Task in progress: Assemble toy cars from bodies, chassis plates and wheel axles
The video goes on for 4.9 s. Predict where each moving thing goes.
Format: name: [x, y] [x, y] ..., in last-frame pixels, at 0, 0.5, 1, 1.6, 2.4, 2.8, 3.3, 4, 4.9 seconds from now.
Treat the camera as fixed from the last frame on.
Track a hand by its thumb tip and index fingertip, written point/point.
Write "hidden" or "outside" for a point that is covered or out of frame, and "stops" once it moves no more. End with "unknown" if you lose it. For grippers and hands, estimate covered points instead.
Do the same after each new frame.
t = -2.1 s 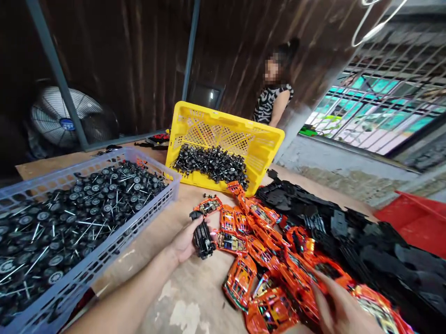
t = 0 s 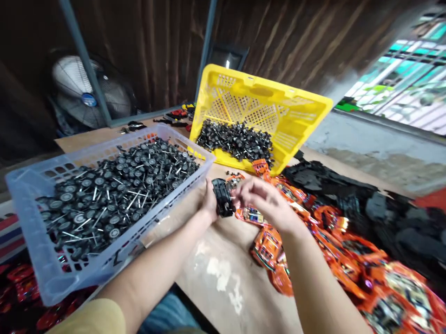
black chassis plate: [222, 198] [244, 237] [270, 292] [255, 285] [303, 289] [299, 282] [295, 282] [322, 294] [319, 297]
orange car body: hidden hidden [332, 293] [300, 285] [298, 310] [308, 302] [305, 307] [325, 317] [324, 320]
wheel axle: [236, 196] [293, 273] [286, 275] [263, 266] hidden hidden hidden hidden hidden
left hand: [208, 180]/[231, 187] [239, 202]/[263, 234] [273, 245]/[297, 285] [262, 248]/[271, 262] [303, 290]/[290, 256] [317, 304]/[298, 259] [313, 302]/[307, 279] [328, 311]/[322, 292] [321, 309]/[313, 290]
right hand: [239, 195]/[239, 198] [294, 282]/[284, 268] [300, 297]/[294, 287] [320, 293]/[301, 268] [299, 320]/[294, 285] [300, 321]/[307, 288] [304, 309]/[327, 284] [332, 309]/[330, 302] [326, 313]/[328, 296]

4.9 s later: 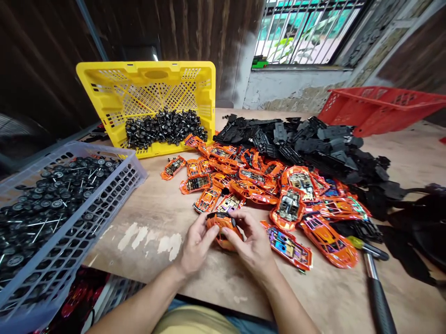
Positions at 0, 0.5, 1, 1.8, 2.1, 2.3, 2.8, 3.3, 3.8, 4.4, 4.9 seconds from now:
black chassis plate: [222, 218] [220, 224] [228, 226] [248, 245] [251, 247] [247, 250] [248, 248] [249, 255] [241, 253] [237, 253] [236, 251]
orange car body: [224, 231] [220, 231] [228, 234] [246, 250] [251, 253] [248, 261] [247, 259] [248, 260] [240, 238] [237, 247] [230, 240]
left hand: [220, 225]/[222, 216] [219, 232]/[222, 223] [230, 235]/[236, 226] [244, 252]/[249, 242] [251, 259]/[255, 244] [246, 264]/[244, 237] [245, 254]/[245, 242] [247, 255]/[245, 252] [224, 248]/[224, 232] [232, 254]/[236, 247] [242, 259]/[235, 237]
right hand: [224, 225]/[227, 214] [227, 233]/[229, 226] [237, 239]/[238, 231] [245, 251]/[243, 241] [254, 257]/[256, 251] [263, 268]/[265, 257] [251, 259]/[250, 249] [253, 259]/[250, 255] unknown

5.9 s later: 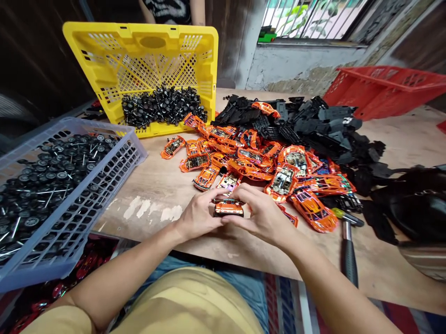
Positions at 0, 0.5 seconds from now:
orange car body: [229, 207] [219, 201]
left hand: [231, 219]/[231, 191] [215, 211]/[221, 189]
right hand: [224, 217]/[229, 206] [214, 220]/[216, 196]

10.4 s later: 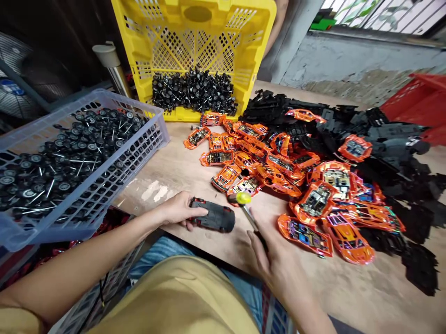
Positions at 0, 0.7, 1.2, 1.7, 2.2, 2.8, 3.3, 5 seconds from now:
black chassis plate: [212, 216] [212, 223] [212, 224] [245, 202] [248, 202] [253, 204] outside hidden
orange car body: [209, 219] [212, 229] [212, 227] [247, 193] [249, 193] [255, 195] outside hidden
mallet with black handle and yellow tip: [255, 228] [258, 231] [235, 210] [249, 230] stops
left hand: [213, 213]/[202, 212] [220, 226]/[209, 238] [216, 224]/[205, 238] [219, 190]/[237, 180] [227, 188]/[242, 179] [231, 192]/[238, 185] [233, 184]/[239, 178] [198, 127]/[199, 128]
right hand: [247, 234]/[246, 207] [246, 242]/[244, 215] [240, 217]/[232, 196] [246, 201]/[250, 178] [255, 201]/[255, 184] [256, 203]/[259, 187] outside unknown

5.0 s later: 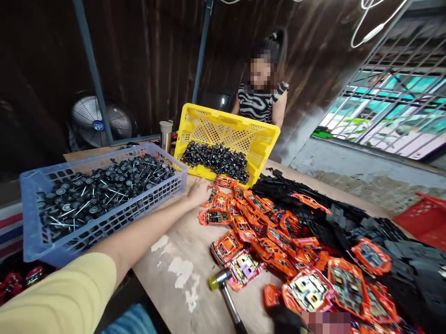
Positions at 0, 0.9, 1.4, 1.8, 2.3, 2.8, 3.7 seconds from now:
black chassis plate: hidden hidden [196, 294] [205, 271] [214, 247] stops
wheel axle with small motor: hidden [210, 174] [229, 268] [231, 305] [231, 305] [231, 305] hidden
left hand: [212, 189]/[212, 189] [214, 176]/[213, 176] [213, 271]/[221, 255] unknown

